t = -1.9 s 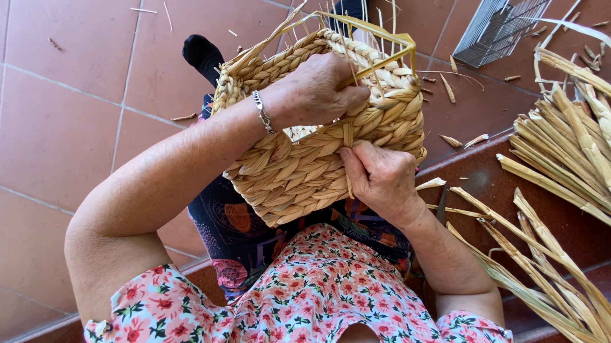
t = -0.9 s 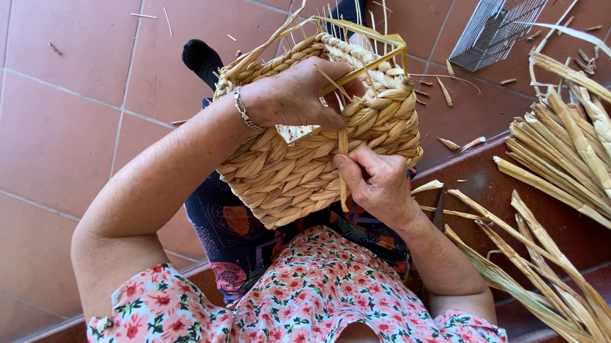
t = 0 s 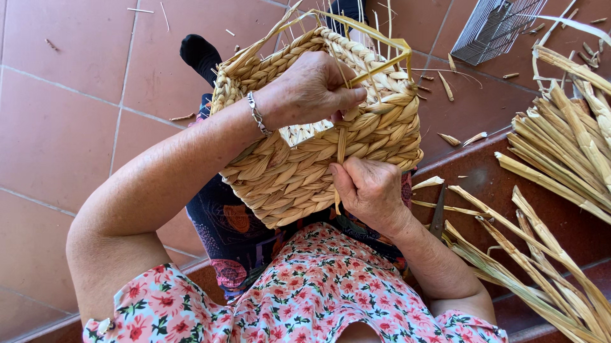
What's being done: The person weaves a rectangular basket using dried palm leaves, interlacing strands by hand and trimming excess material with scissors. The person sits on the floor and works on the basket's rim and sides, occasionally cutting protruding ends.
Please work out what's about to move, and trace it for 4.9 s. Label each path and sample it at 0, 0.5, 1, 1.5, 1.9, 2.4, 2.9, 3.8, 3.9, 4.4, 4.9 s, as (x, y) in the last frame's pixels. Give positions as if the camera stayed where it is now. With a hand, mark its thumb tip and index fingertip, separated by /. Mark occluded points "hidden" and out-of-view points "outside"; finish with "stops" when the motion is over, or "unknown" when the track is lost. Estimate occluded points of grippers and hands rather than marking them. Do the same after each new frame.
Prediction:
woven rectangular basket: (318, 129) (319, 128) (314, 125) (309, 117) (307, 116) (307, 116) (307, 115) (306, 116) (307, 115) (308, 116) (306, 111)
left hand: (364, 92)/(352, 107) (363, 92)/(351, 103) (337, 120)/(329, 107) (332, 123)/(324, 113) (327, 138)/(332, 112) (332, 147)/(327, 133) (330, 160)/(325, 144) (322, 144)/(321, 138) (325, 149)/(324, 142) (306, 121)/(303, 114) (334, 109)/(349, 103)
right hand: (333, 164)/(348, 180) (331, 166)/(348, 182) (348, 148)/(356, 150) (355, 100)/(360, 90) (356, 106)/(358, 93) (356, 105)/(353, 97) (354, 105)/(350, 96) (357, 113)/(362, 104) (356, 119)/(365, 112) (356, 133)/(358, 132) (352, 131)/(350, 112)

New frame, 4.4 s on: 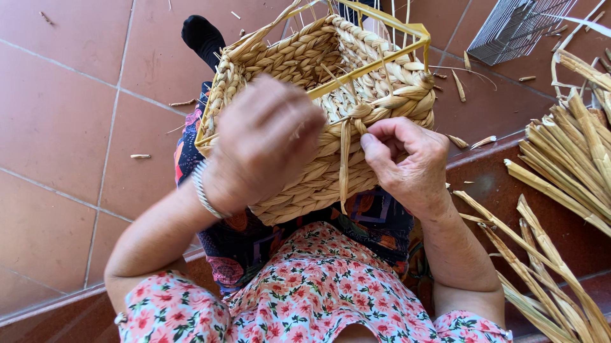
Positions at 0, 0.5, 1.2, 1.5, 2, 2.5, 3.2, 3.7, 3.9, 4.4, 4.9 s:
dried palm leaf weaving strand: (345, 166) (345, 166) (345, 166) (341, 166) (343, 166) (343, 166) (332, 180) (333, 186) (338, 182) (353, 187) (331, 175)
left hand: (314, 122)/(311, 115) (345, 108)/(361, 102) (353, 99)/(359, 94) (354, 98)/(367, 93) (363, 93)/(372, 74) (291, 83)/(292, 72) (317, 203)/(336, 179) (314, 212)/(329, 196) (317, 212)/(333, 193) (331, 219)/(354, 196) (316, 209)/(334, 183)
right hand: (366, 136)/(369, 135) (363, 133)/(363, 114) (357, 131)/(368, 121) (358, 127)/(369, 119) (373, 99)/(374, 75) (367, 110)/(366, 94) (356, 118)/(362, 107) (348, 117)/(363, 112) (348, 113)/(360, 104) (346, 106)/(367, 111) (357, 131)/(363, 105)

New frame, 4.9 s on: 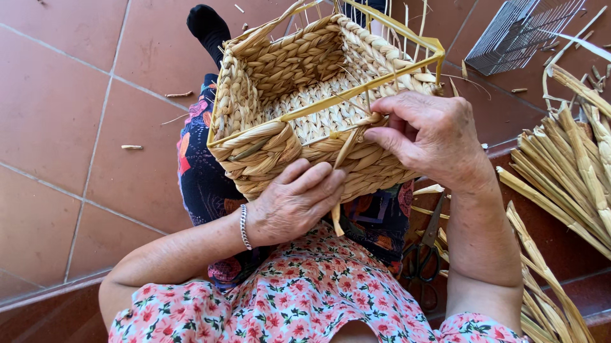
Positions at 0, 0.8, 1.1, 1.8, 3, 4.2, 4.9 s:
dried palm leaf weaving strand: (338, 176) (371, 177) (365, 173) (340, 76) (350, 115) (341, 78) (352, 108)
left hand: (322, 209)/(341, 184) (356, 224)/(382, 199) (354, 222)/(375, 197) (347, 50)/(335, 51) (355, 105)/(345, 125) (329, 79)/(342, 70) (343, 105)/(351, 105)
right hand: (368, 134)/(375, 109) (355, 125)/(379, 119) (357, 117)/(377, 111) (377, 106)/(383, 118) (377, 106)/(379, 121) (362, 148)/(349, 133) (361, 150)/(346, 133)

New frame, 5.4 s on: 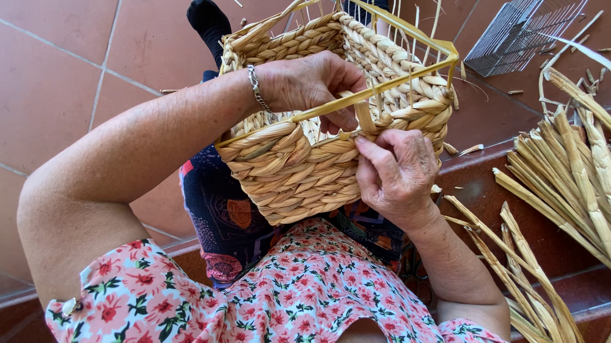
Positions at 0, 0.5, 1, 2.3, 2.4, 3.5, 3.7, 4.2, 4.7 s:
dried palm leaf weaving strand: (362, 112) (362, 116) (355, 170) (334, 106) (331, 98) (317, 112) (340, 119) (350, 122) (333, 154)
left hand: (355, 125)/(357, 115) (355, 130)/(370, 117) (336, 98)/(341, 82) (336, 91)/(315, 90) (338, 77)/(322, 78) (314, 120)/(333, 109) (323, 115)/(330, 109) (339, 129)/(348, 120) (327, 133)/(345, 125)
right hand: (367, 151)/(363, 141) (353, 141)/(367, 140) (367, 204)/(375, 207) (356, 147)/(352, 126) (350, 151)/(348, 125) (333, 168)/(334, 141) (332, 167)/(332, 140) (334, 167)/(335, 147) (339, 165)/(342, 165)

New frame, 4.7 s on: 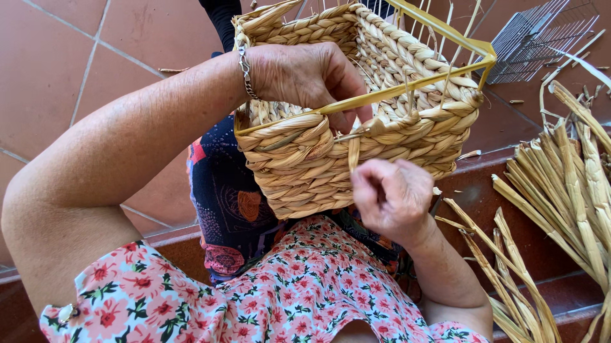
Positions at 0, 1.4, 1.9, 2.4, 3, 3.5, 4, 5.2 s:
dried palm leaf weaving strand: (354, 152) (348, 143) (352, 109) (341, 108) (357, 125) (356, 133) (341, 153) (344, 126)
left hand: (350, 129)/(367, 123) (346, 147)/(331, 138) (354, 75)/(364, 75) (340, 115)/(357, 104) (349, 116)/(360, 113) (348, 136)/(354, 127) (337, 134)/(355, 131) (331, 132)/(360, 110)
right hand: (359, 164)/(365, 164) (364, 139)/(362, 125) (345, 148)/(356, 118) (347, 155)/(358, 125) (346, 160)/(350, 146) (345, 156)/(357, 148) (344, 158)/(351, 160) (342, 150)/(344, 140)

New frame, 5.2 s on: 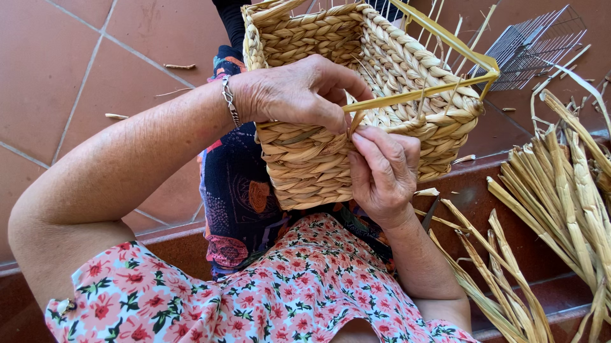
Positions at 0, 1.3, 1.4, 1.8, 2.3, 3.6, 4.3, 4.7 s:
dried palm leaf weaving strand: (354, 122) (346, 125) hidden hidden hidden (344, 146) hidden hidden
left hand: (343, 126)/(369, 107) (359, 105)/(365, 115) (355, 134)/(362, 116) (345, 129)/(348, 118) (346, 133)/(335, 126) (328, 148)/(330, 129) (328, 149)/(329, 131) (325, 152)/(350, 118)
right hand: (351, 146)/(355, 135) (349, 162)/(343, 150) (348, 162)/(342, 148) (345, 159)/(338, 144) (334, 149)/(349, 143) (348, 147)/(351, 148) (344, 158)/(354, 154) (339, 166)/(337, 152)

